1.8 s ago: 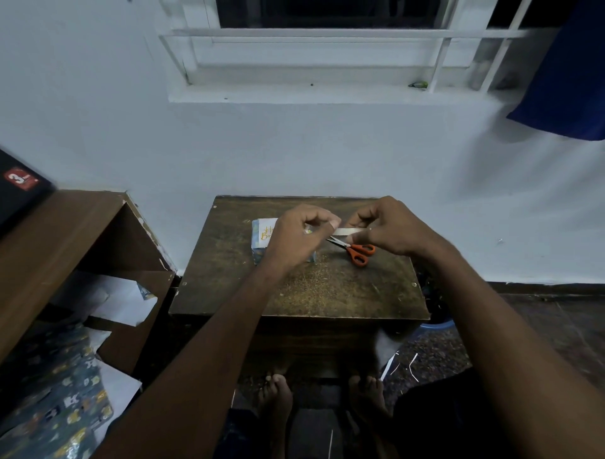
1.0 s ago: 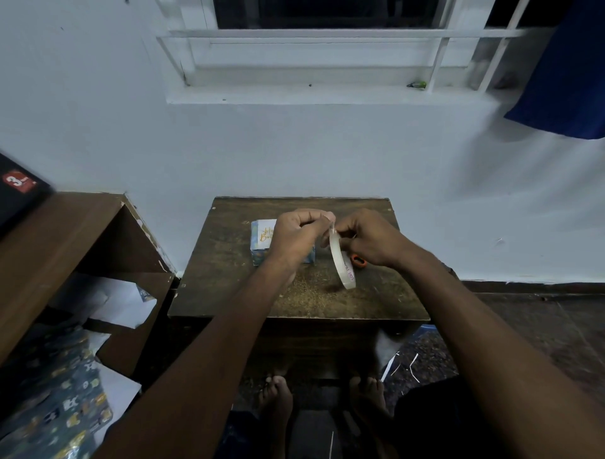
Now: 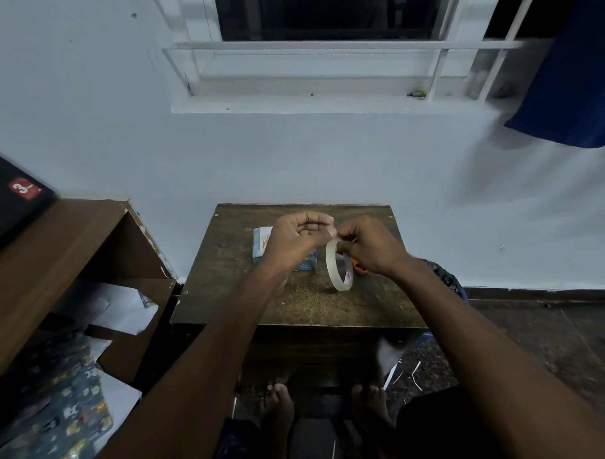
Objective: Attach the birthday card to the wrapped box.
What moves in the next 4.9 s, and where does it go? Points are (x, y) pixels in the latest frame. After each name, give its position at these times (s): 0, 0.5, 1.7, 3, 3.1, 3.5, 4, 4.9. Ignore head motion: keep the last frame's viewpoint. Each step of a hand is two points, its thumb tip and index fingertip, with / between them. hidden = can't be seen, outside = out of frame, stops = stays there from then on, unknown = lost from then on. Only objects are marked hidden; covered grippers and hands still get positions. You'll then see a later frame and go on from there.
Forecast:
roll of clear tape: (338, 264) (332, 264) (327, 258) (326, 257) (326, 257) (327, 256) (324, 255) (325, 266)
orange-handled scissors: (359, 268) (359, 268) (354, 259) (354, 236) (354, 235) (352, 233) (351, 235) (355, 263)
left hand: (332, 235)/(329, 225) (327, 223)/(328, 223) (321, 222)/(327, 214) (307, 219)/(328, 216) (309, 221)/(330, 217) (312, 217)/(330, 216) (316, 221)/(313, 202) (332, 239)/(316, 206)
right hand: (336, 247)/(337, 252) (331, 247)/(339, 256) (363, 258)/(364, 256) (371, 254)/(359, 234) (370, 253)/(358, 234) (363, 246)/(354, 233) (358, 252)/(346, 226) (329, 249)/(320, 244)

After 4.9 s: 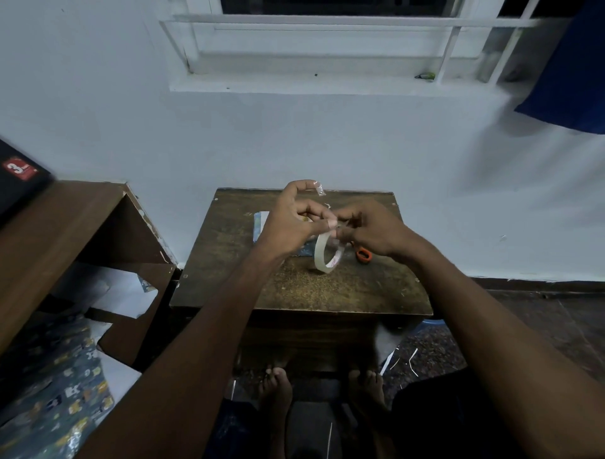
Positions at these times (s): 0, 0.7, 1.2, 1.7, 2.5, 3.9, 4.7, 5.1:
roll of clear tape: (328, 250) (344, 224) (351, 231) (344, 242) stops
small piece of clear tape: (320, 189) (319, 191) (300, 191) (291, 191) hidden hidden hidden hidden
left hand: (335, 224)/(318, 190) (338, 206)/(317, 189) (311, 212)/(298, 186) (291, 220)/(289, 185) (244, 240)/(266, 231) (249, 235)/(267, 235) (266, 239)/(261, 225) (257, 225)/(264, 217)
right hand: (331, 235)/(322, 229) (341, 231)/(335, 217) (362, 240)/(353, 233) (324, 233)/(325, 228) (285, 245)/(272, 237) (259, 249)/(273, 241) (264, 249)/(275, 241) (272, 246)/(276, 236)

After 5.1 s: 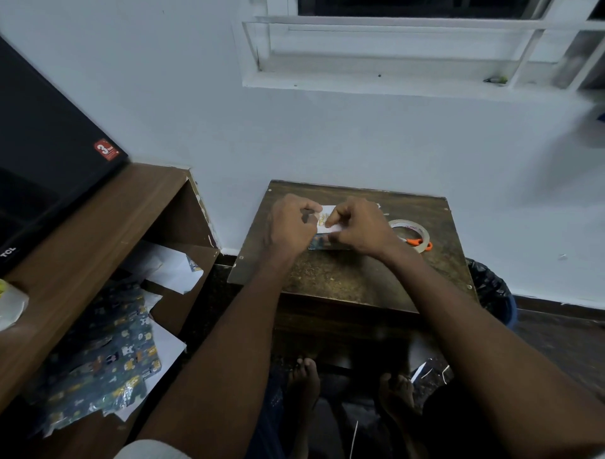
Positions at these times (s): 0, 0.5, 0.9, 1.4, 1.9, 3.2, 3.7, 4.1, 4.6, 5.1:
roll of clear tape: (407, 237) (399, 234) (403, 212) (414, 221) (411, 222) (405, 203) (408, 201) (408, 205) (400, 203) (401, 207)
orange-handled scissors: (414, 243) (414, 243) (414, 243) (414, 243) (414, 243) (414, 243) (409, 238) (434, 211) (419, 204) (414, 208)
left hand: (312, 216)/(319, 210) (361, 217)/(375, 208) (381, 215)/(388, 201) (394, 223)/(393, 222) (390, 217)/(377, 231) (385, 216)/(392, 212) (385, 215)/(392, 213) (381, 217)/(391, 216) (371, 226)/(384, 219) (375, 231)/(392, 223)
right hand: (326, 237)/(330, 228) (403, 246)/(394, 241) (407, 231)/(414, 232) (390, 236)/(399, 235) (396, 231)/(405, 236) (402, 234)/(423, 192) (405, 251)/(417, 243) (431, 233)/(430, 227) (419, 215)/(417, 202) (414, 211)/(407, 209)

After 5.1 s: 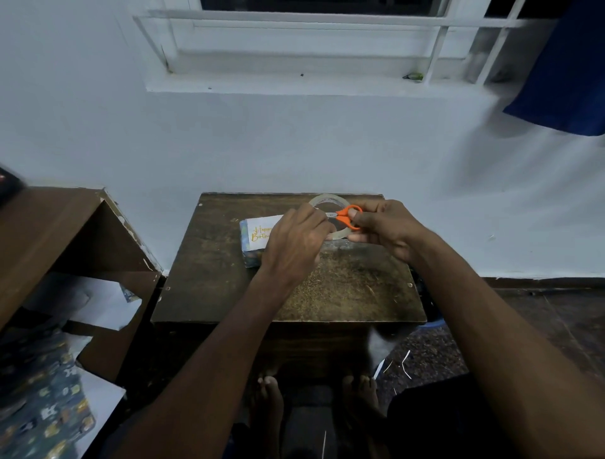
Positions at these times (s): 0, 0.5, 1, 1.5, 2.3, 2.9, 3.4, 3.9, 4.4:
roll of clear tape: (330, 217) (336, 217) (375, 303) (387, 303) (402, 358) (393, 372) (358, 349) (357, 339) (355, 334)
orange-handled scissors: (344, 216) (351, 216) (397, 309) (406, 319) (423, 368) (407, 379) (366, 354) (362, 344) (360, 337)
wooden cabinet door: (293, 350) (293, 350) (293, 350) (293, 350) (292, 369) (288, 436) (296, 442) stops
left hand: (313, 241)/(328, 230) (331, 229)/(335, 223) (348, 298)/(345, 303) (350, 333)/(348, 333) (350, 343)/(354, 345) (338, 351)/(324, 357) (353, 366)/(339, 305) (344, 355)/(334, 300) (328, 349)/(333, 300)
right hand: (350, 215)/(343, 214) (352, 214)/(348, 219) (396, 300)/(391, 304) (408, 312)/(404, 312) (429, 359)/(422, 359) (414, 386)/(408, 376) (368, 353)/(366, 361) (378, 348)/(368, 349) (378, 340)/(357, 355)

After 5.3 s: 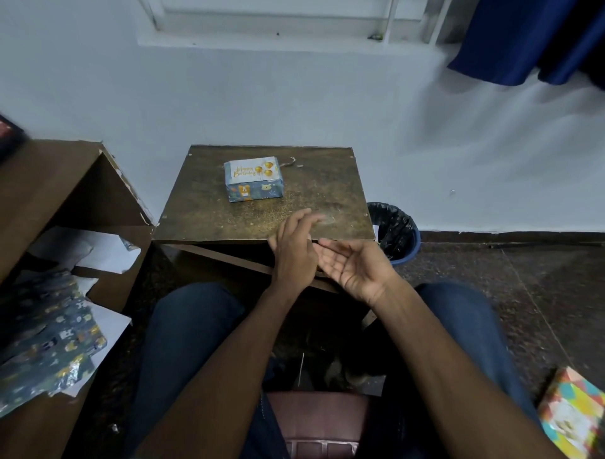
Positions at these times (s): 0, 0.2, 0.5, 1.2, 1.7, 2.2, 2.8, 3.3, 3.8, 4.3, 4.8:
wrapped box with birthday card: (253, 179) (253, 179) (253, 179) (261, 175) (274, 187) stops
wooden cabinet door: (260, 289) (257, 274) (257, 269) (274, 270) stops
curled paper scrap: (289, 162) (289, 162) (289, 162) (288, 157) (288, 153) (294, 164) (322, 155) (387, 159) hidden hidden hidden
left hand: (303, 246)/(321, 217) (307, 246)/(321, 194) (310, 259)/(319, 198) (275, 198)/(256, 154) (281, 144)/(281, 167) (289, 164)/(287, 166) (308, 152)/(317, 152) (370, 158)/(383, 158) (384, 162)/(397, 160) (383, 159)/(393, 158) (320, 150)/(327, 147)
right hand: (333, 247)/(316, 246) (342, 222)/(329, 220) (328, 208)/(323, 206) (289, 162)/(283, 157) (305, 162)/(296, 157) (308, 165)/(301, 166) (337, 157)/(332, 158) (402, 168)/(395, 164) (415, 167)/(409, 160) (400, 159)/(400, 161) (326, 157)/(321, 151)

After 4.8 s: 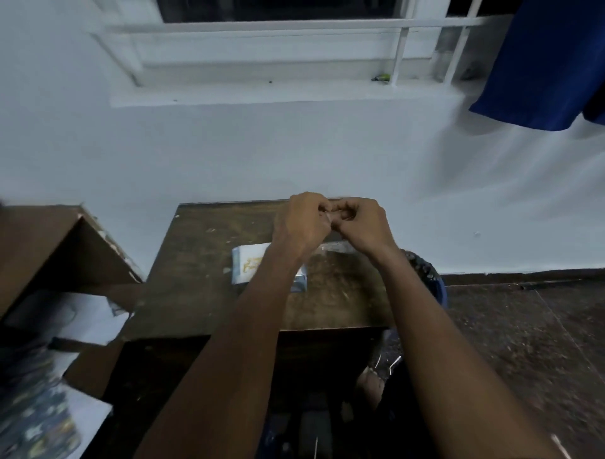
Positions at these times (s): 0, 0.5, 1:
wrapped box with birthday card: (264, 267) (267, 268) (276, 238)
left hand: (325, 214)/(333, 209) (261, 293)/(244, 249) (269, 258)/(242, 214)
right hand: (333, 221)/(327, 214) (274, 296)/(277, 244) (270, 263)/(293, 210)

